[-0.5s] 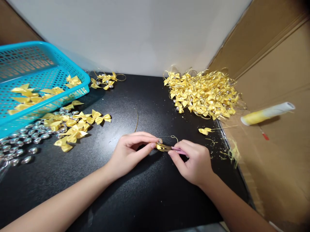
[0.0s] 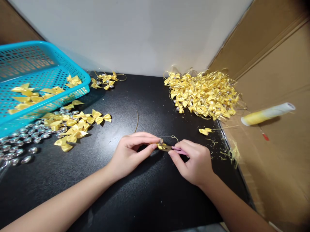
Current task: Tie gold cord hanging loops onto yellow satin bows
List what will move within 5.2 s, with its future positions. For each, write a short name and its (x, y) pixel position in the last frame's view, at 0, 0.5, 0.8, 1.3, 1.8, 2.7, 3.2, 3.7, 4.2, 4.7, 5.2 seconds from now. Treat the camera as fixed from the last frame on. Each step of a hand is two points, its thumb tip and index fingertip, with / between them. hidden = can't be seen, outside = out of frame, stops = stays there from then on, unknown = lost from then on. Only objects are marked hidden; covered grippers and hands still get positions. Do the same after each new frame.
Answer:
pink thread snips: (175, 150) (176, 150) (176, 149) (177, 150) (182, 153) (259, 155) stops
yellow satin bow: (161, 147) (161, 146) (161, 146) (161, 147) (162, 149) (165, 154) (161, 146) (160, 147) (164, 150) stops
small silver bell: (161, 141) (161, 141) (161, 140) (161, 141) (162, 143) (167, 150) (172, 139) (176, 130) stops
left hand: (156, 147)/(163, 143) (156, 147)/(163, 143) (156, 146)/(163, 143) (156, 147)/(163, 142) (156, 148)/(163, 144) (162, 153)/(169, 152) (160, 148)/(162, 144) (161, 151)/(163, 144) (160, 154)/(162, 156) (157, 156)/(163, 156) (159, 155)/(161, 156)
right hand: (170, 151)/(174, 154) (170, 149)/(174, 154) (170, 149)/(174, 154) (169, 150)/(173, 155) (171, 150)/(176, 158) (171, 153)/(168, 146) (176, 131)/(174, 129) (165, 148)/(161, 150) (172, 143)/(171, 149) (169, 149)/(166, 152) (167, 150)/(167, 155)

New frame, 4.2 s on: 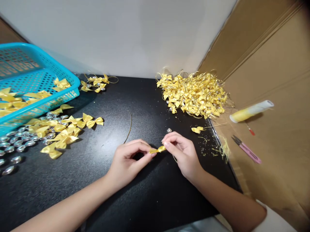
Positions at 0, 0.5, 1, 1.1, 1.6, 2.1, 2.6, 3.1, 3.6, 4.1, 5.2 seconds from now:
left hand: (154, 154)/(156, 156) (151, 157)/(157, 156) (153, 155)/(155, 156) (154, 155)/(154, 157) (156, 154)/(151, 152) (155, 152)/(151, 150) (154, 155)/(154, 156) (153, 155)/(153, 157) (152, 156)/(153, 160) (154, 152)/(150, 152) (155, 154)/(157, 148)
right hand: (165, 143)/(164, 149) (162, 149)/(160, 152) (161, 150)/(160, 155) (161, 150)/(161, 154) (163, 146)/(162, 151) (160, 152)/(161, 152) (166, 145)/(167, 151) (161, 154)/(159, 155) (167, 150)/(165, 153) (162, 149)/(160, 153) (158, 151)/(159, 155)

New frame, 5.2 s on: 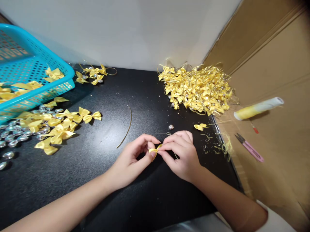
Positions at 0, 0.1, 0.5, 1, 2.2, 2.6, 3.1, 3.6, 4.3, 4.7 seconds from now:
left hand: (156, 151)/(159, 146) (157, 151)/(159, 146) (156, 149)/(158, 144) (152, 146)/(156, 143) (151, 145)/(159, 136) (152, 143)/(157, 141) (158, 149)/(153, 155) (158, 153)/(155, 158) (155, 154)/(153, 156) (155, 154)/(152, 157)
right hand: (160, 149)/(160, 153) (159, 149)/(160, 152) (164, 145)/(165, 150) (216, 127)/(211, 134) (163, 147)/(161, 147) (163, 146)/(161, 151) (162, 149)/(159, 149) (164, 147)/(162, 153) (168, 148)/(165, 151) (163, 152)/(165, 153)

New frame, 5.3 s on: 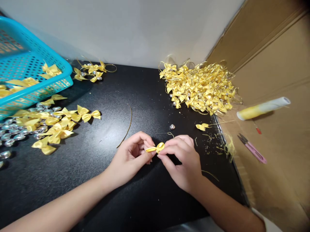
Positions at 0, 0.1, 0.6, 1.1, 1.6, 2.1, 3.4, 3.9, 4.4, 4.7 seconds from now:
pink thread snips: (252, 148) (252, 148) (252, 148) (252, 148) (252, 148) (252, 148) (252, 148) (253, 148) (254, 145) (242, 154)
yellow satin bow: (156, 148) (156, 148) (158, 148) (161, 149) (156, 145) (160, 168) (156, 147) stops
short gold cord: (130, 125) (130, 125) (130, 125) (130, 125) (130, 125) (130, 125) (130, 125) (132, 107) (153, 111) (212, 139)
left hand: (157, 150)/(152, 150) (157, 150)/(152, 151) (159, 151)/(152, 152) (159, 151)/(154, 154) (155, 145)/(151, 147) (156, 167)/(160, 173) (148, 142)/(147, 138) (136, 111)/(130, 114) (153, 114)/(149, 119) (216, 142)/(204, 148)
right hand: (160, 150)/(160, 156) (159, 151)/(159, 156) (161, 150)/(159, 154) (155, 157)/(162, 151) (179, 138)/(177, 139) (169, 136)/(168, 132) (177, 134)/(177, 140) (246, 147)/(247, 145) (253, 145)/(251, 147) (242, 152)/(221, 153)

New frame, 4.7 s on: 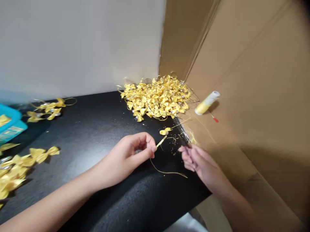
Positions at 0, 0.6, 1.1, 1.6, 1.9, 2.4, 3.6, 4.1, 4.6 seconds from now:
pink thread snips: (188, 150) (188, 149) (190, 146) (186, 148) (182, 151) (176, 151) (170, 155) (206, 135) (209, 135)
short gold cord: (158, 145) (175, 148) (175, 143) (152, 120) (161, 145) (166, 168) (162, 158) (142, 151) (81, 134)
left hand: (158, 147)/(152, 155) (173, 151)/(168, 158) (174, 145)/(170, 152) (153, 124)/(146, 133) (159, 142)/(155, 146) (172, 173)/(169, 168) (162, 156)/(153, 172) (142, 145)/(137, 163) (74, 151)/(79, 142)
right hand: (190, 147)/(181, 153) (189, 145)/(181, 155) (192, 144)/(184, 153) (180, 150)/(173, 148) (163, 153)/(161, 152) (164, 150)/(161, 154) (173, 150)/(168, 166) (202, 137)/(201, 136) (203, 134)/(204, 129)

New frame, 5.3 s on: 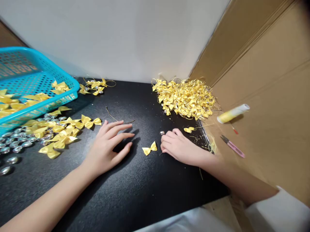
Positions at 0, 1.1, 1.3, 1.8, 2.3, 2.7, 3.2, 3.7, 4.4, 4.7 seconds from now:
yellow satin bow: (150, 149) (152, 148) (153, 144) (156, 146) (153, 143) (153, 144) (153, 144) (154, 145) (148, 148) (149, 147)
needle threaded with gold cord: hidden (171, 154) (164, 144) (191, 154) stops
left hand: (130, 144)/(134, 138) (150, 154)/(148, 152) (150, 146)/(150, 151) (156, 147)/(158, 142) (153, 146)/(151, 146) (154, 148)/(155, 141) (154, 148)/(155, 142) (154, 148)/(155, 142) (153, 150)/(153, 147) (153, 149)/(155, 148)
right hand: (162, 149)/(164, 151) (165, 143)/(166, 145) (166, 143)/(166, 146) (156, 147)/(158, 149) (159, 149)/(160, 153) (159, 149)/(159, 153) (159, 149)/(159, 154) (158, 150)/(158, 153) (160, 150)/(161, 154) (161, 149)/(161, 153)

